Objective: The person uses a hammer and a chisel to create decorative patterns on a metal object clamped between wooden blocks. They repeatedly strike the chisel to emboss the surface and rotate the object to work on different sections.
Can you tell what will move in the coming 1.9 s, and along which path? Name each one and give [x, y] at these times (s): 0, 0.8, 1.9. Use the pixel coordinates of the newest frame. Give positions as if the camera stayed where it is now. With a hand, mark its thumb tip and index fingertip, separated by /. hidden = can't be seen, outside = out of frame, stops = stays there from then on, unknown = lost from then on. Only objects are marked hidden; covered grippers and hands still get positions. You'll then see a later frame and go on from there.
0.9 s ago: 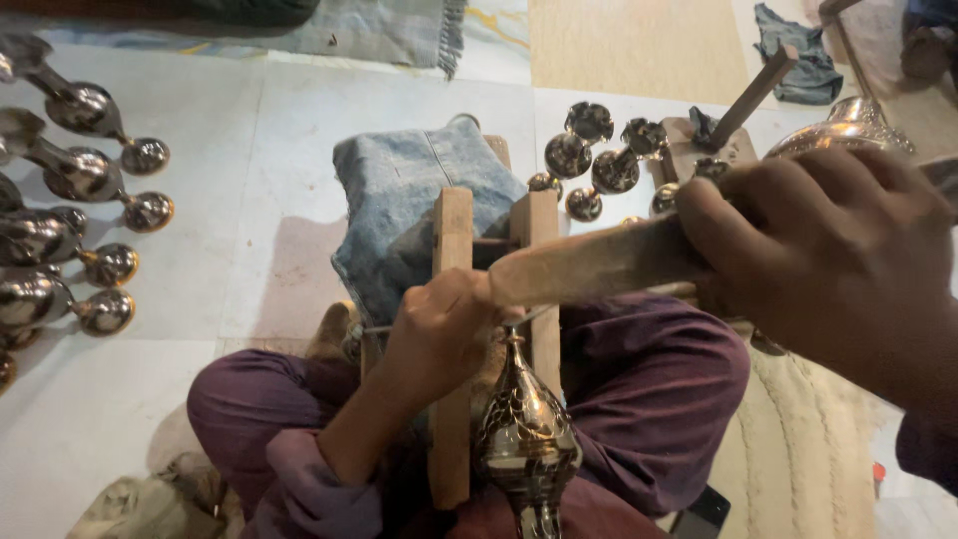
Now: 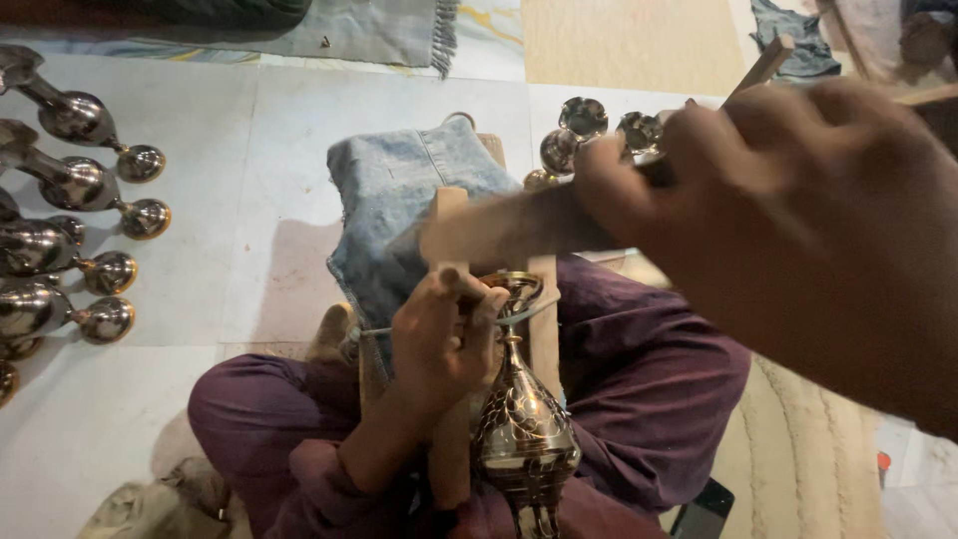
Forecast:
wooden hammer stick: [644, 198] [741, 231] [732, 198]
small metal chisel: [465, 289] [545, 278] [538, 253]
left hand: [505, 294]/[460, 258] [543, 298]/[536, 280] [531, 282]/[527, 257]
right hand: [631, 206]/[591, 126] [709, 259]/[763, 193] [709, 213]/[748, 156]

